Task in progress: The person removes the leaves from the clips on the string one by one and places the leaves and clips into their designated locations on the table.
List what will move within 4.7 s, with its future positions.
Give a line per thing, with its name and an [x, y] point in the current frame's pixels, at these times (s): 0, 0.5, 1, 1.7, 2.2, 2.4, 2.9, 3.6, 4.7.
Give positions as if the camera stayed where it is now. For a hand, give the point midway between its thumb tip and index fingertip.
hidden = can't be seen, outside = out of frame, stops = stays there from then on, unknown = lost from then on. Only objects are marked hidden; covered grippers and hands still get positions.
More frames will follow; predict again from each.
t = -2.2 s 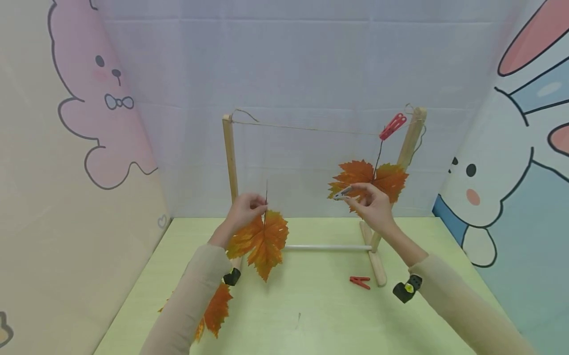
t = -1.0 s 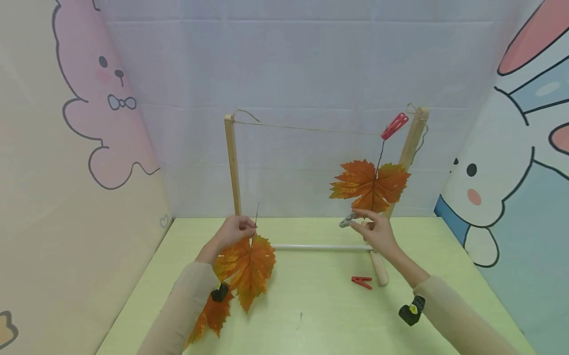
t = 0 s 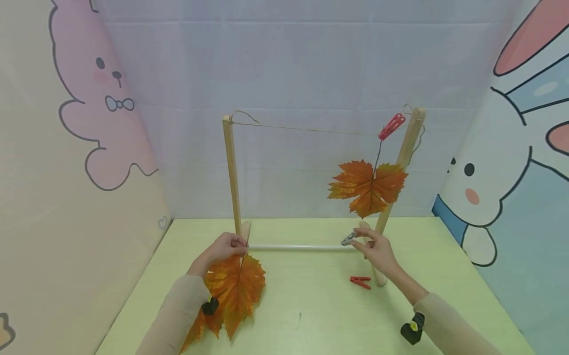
orange maple leaf: [238, 288] [236, 296] [238, 299] [238, 303] [238, 307] stops
gray clip: [349, 239] [348, 243] [348, 246] [348, 251] [348, 256] [349, 257] [352, 262] [355, 263] [355, 266]
left hand: [245, 249] [244, 256] [245, 259] [242, 266] [245, 269] stops
right hand: [352, 237] [350, 241] [350, 244] [350, 249] [350, 253] [351, 255] [355, 260] [360, 263] [361, 266]

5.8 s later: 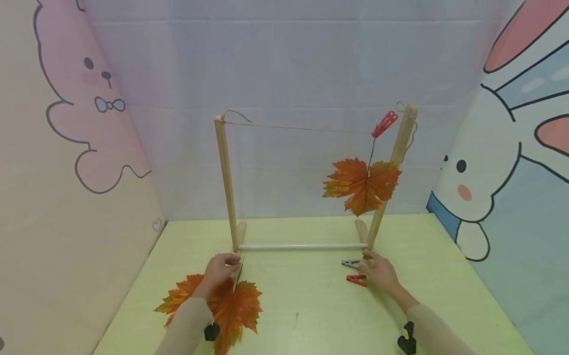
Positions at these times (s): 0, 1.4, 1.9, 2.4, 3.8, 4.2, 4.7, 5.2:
left hand: [239, 264] [274, 233] [286, 222] [298, 206] [324, 168] [334, 161] [348, 156] [358, 153]
right hand: [360, 259] [374, 225] [377, 209] [380, 194] [391, 147] [393, 133] [391, 118] [385, 115]

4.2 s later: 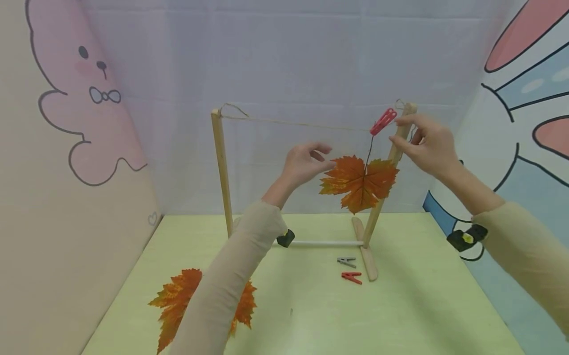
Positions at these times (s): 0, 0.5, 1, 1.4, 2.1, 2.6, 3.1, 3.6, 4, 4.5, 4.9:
orange maple leaf: [361, 181] [361, 181] [361, 181] [361, 181] [365, 185] [366, 185] [366, 188] [363, 189] [361, 190] [358, 190] [352, 192]
left hand: [332, 158] [346, 153] [356, 151] [365, 154] [371, 153] [371, 155] [373, 161] [371, 159] [369, 159] [367, 160] [364, 162]
right hand: [392, 131] [390, 116] [384, 112] [385, 113] [388, 114] [386, 113] [386, 115] [387, 112] [387, 115] [389, 116] [391, 112]

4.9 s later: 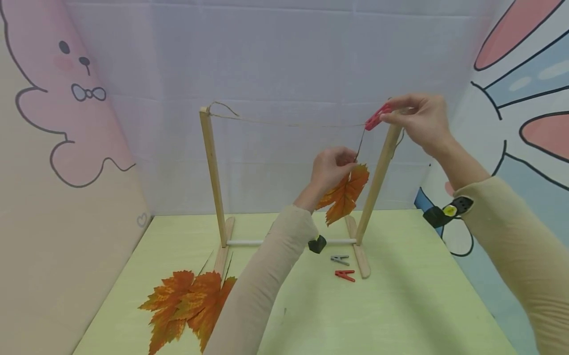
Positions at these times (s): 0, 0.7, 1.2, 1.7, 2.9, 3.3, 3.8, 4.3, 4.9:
orange maple leaf: [344, 191] [332, 197] [317, 201] [305, 205] [283, 222] [272, 230] [267, 243] [267, 252] [265, 262]
pinkish-red clip: [378, 116] [375, 116] [369, 124] [361, 138] [355, 176] [353, 189] [349, 205] [343, 216] [342, 222]
left hand: [356, 161] [341, 168] [326, 173] [311, 177] [287, 193] [276, 200] [271, 212] [270, 220] [269, 226]
right hand: [382, 111] [381, 108] [373, 119] [364, 133] [358, 172] [355, 186] [351, 202] [344, 213] [343, 218]

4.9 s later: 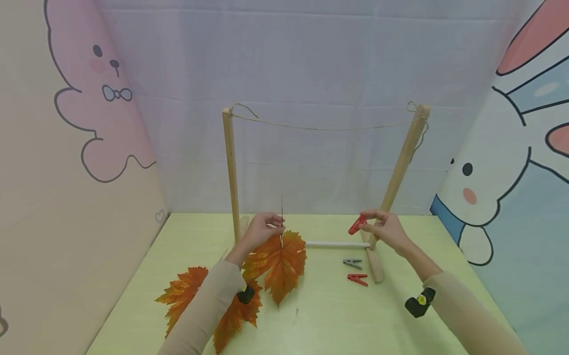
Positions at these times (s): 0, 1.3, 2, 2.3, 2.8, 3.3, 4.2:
orange maple leaf: [279, 261] [265, 285] [266, 287] [265, 290] [263, 296] [262, 299] [263, 302]
pinkish-red clip: [357, 225] [353, 243] [350, 254] [348, 259] [344, 264] [340, 269] [337, 273]
left hand: [283, 226] [274, 250] [275, 251] [272, 253] [273, 260] [273, 264] [272, 270]
right hand: [358, 221] [354, 240] [351, 251] [349, 256] [345, 264] [341, 268] [339, 273]

